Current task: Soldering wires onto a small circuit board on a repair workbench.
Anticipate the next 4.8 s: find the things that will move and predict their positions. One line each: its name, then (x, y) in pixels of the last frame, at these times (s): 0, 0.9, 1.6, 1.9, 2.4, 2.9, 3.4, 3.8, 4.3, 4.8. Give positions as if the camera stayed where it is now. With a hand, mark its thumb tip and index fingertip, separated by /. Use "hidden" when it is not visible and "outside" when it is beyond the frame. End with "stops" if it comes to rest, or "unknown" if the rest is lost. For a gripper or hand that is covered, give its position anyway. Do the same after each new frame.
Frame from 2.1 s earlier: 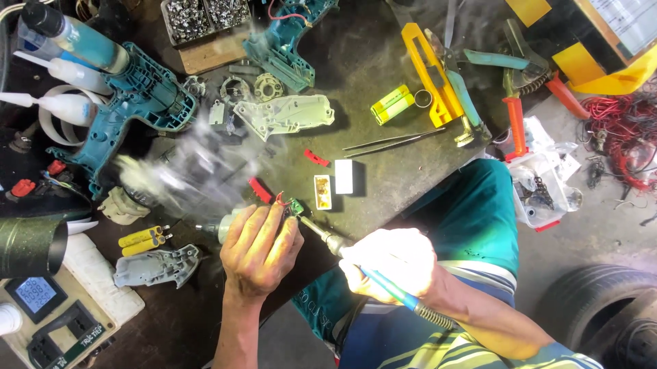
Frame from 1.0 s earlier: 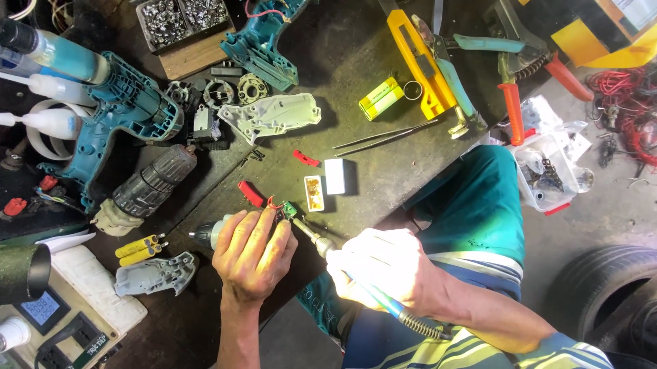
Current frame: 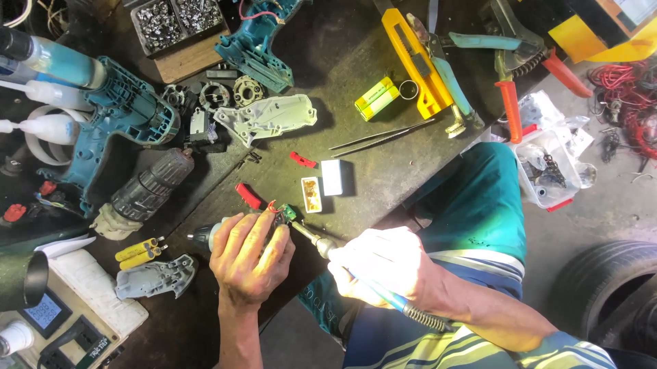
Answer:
blue-handled soldering iron: (358, 274) (367, 272) (365, 270) (365, 270) (365, 270) (366, 269) (381, 259) (395, 195) (389, 197) (391, 200)
right hand: (335, 264)/(337, 257) (343, 263)/(347, 254) (342, 259)/(342, 252) (341, 260)/(342, 252) (341, 259)/(341, 252) (341, 258)/(342, 251) (378, 258)/(365, 249) (391, 201)/(384, 190) (383, 206)/(383, 198) (390, 204)/(385, 200)

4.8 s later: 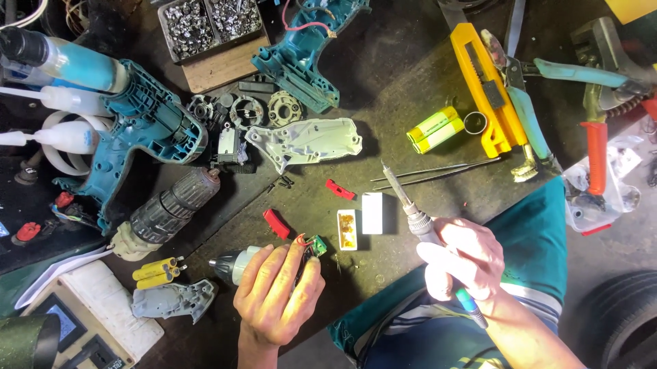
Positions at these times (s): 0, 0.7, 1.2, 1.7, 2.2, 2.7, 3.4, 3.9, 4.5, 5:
left hand: (309, 264)/(314, 268) (308, 262)/(313, 270) (306, 266)/(310, 273) (305, 267)/(310, 271) (306, 265)/(311, 270) (306, 266)/(310, 272) (303, 267)/(311, 274) (305, 268)/(313, 272) (308, 274)/(308, 275) (253, 322)/(251, 317)
right hand: (433, 249)/(429, 248) (433, 251)/(427, 246) (438, 256)/(430, 246) (434, 255)/(431, 249) (434, 256)/(432, 248) (434, 254)/(432, 248) (432, 260)/(424, 246) (431, 260)/(423, 245) (430, 259)/(425, 245) (439, 268)/(426, 247)

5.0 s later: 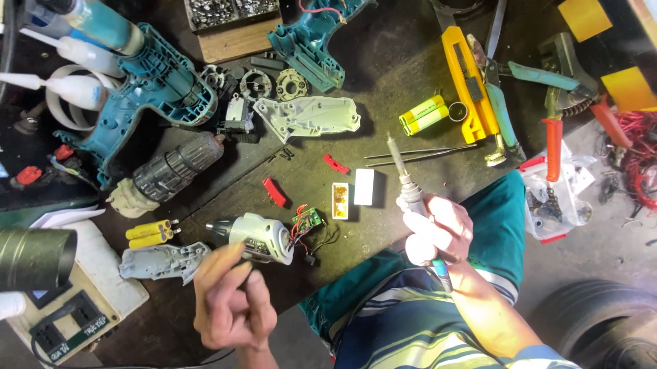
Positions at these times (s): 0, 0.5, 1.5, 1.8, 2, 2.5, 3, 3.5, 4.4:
blue-handled soldering iron: (421, 216) (361, 229) (360, 234) (361, 236) (365, 235) (380, 227) (379, 222) (376, 228) (377, 214)
left hand: (251, 271)/(249, 267) (318, 272)/(292, 273) (268, 258)/(260, 232) (265, 265)/(254, 243) (288, 290)/(269, 285) (273, 292)/(279, 292) (347, 319)/(350, 313) (333, 285)/(334, 273) (307, 303)/(305, 286)
right hand: (421, 235)/(410, 218) (353, 246)/(355, 242) (342, 256)/(344, 247) (347, 263)/(349, 251) (349, 256)/(354, 248) (353, 243)/(355, 238) (354, 242)/(355, 236) (353, 244)/(355, 240) (349, 253)/(362, 248)

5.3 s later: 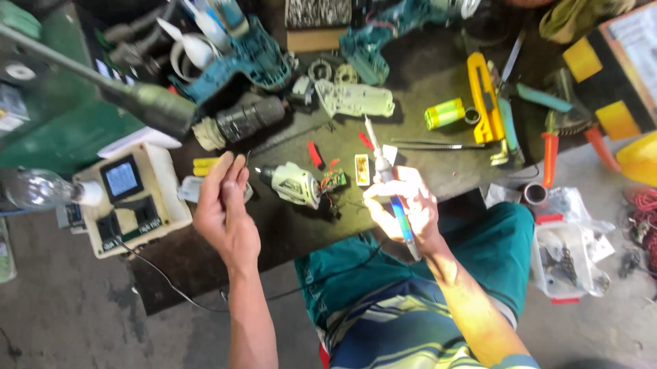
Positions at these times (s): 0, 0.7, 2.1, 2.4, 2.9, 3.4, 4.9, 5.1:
blue-handled soldering iron: (390, 191) (389, 190) (348, 179) (344, 185) (381, 188) (378, 189) (396, 239) (394, 238)
thin piece of solder wire: (247, 159) (265, 137) stops
left hand: (229, 184)/(229, 160) (298, 213)/(290, 201) (298, 220)/(283, 213) (299, 220)/(288, 214) (310, 226)/(302, 220) (336, 217)/(326, 212) (328, 218)/(322, 212) (329, 218)/(322, 213)
right hand: (370, 200)/(378, 194) (372, 198)/(385, 194) (352, 200)/(342, 185) (356, 200)/(335, 195) (366, 202)/(372, 193) (366, 208)/(371, 193) (381, 247)/(390, 237) (380, 246)/(388, 237)

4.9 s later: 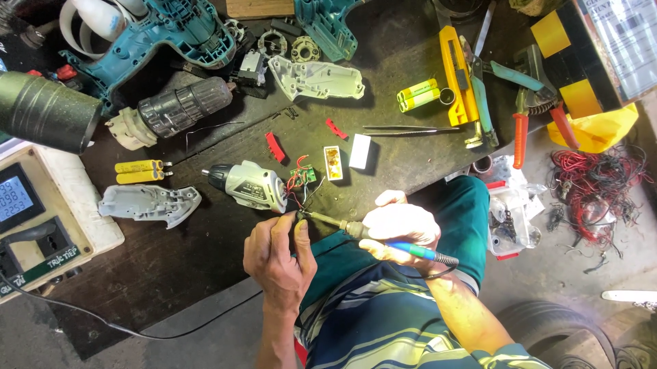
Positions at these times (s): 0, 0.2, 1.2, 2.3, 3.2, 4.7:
blue-handled soldering iron: (378, 237) (376, 237) (373, 237) (374, 237) (375, 237) (401, 226)
right hand: (362, 247)/(372, 236) (361, 246)/(370, 236) (358, 245)/(365, 244) (359, 246)/(370, 237) (358, 242)/(368, 241) (400, 233)/(404, 223)

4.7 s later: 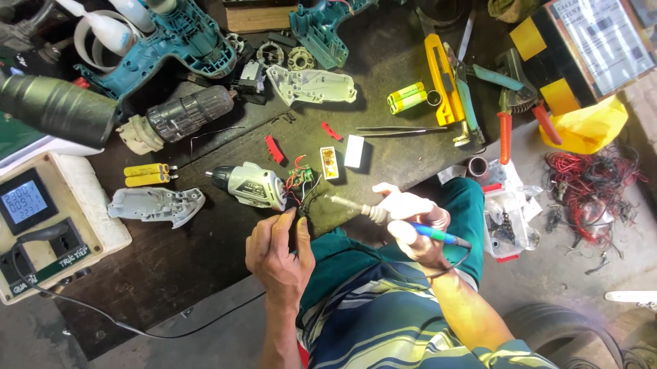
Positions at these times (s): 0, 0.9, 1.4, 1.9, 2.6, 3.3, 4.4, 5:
blue-handled soldering iron: (395, 220) outside hidden hidden outside stops
right hand: (394, 225)/(398, 216) outside unknown

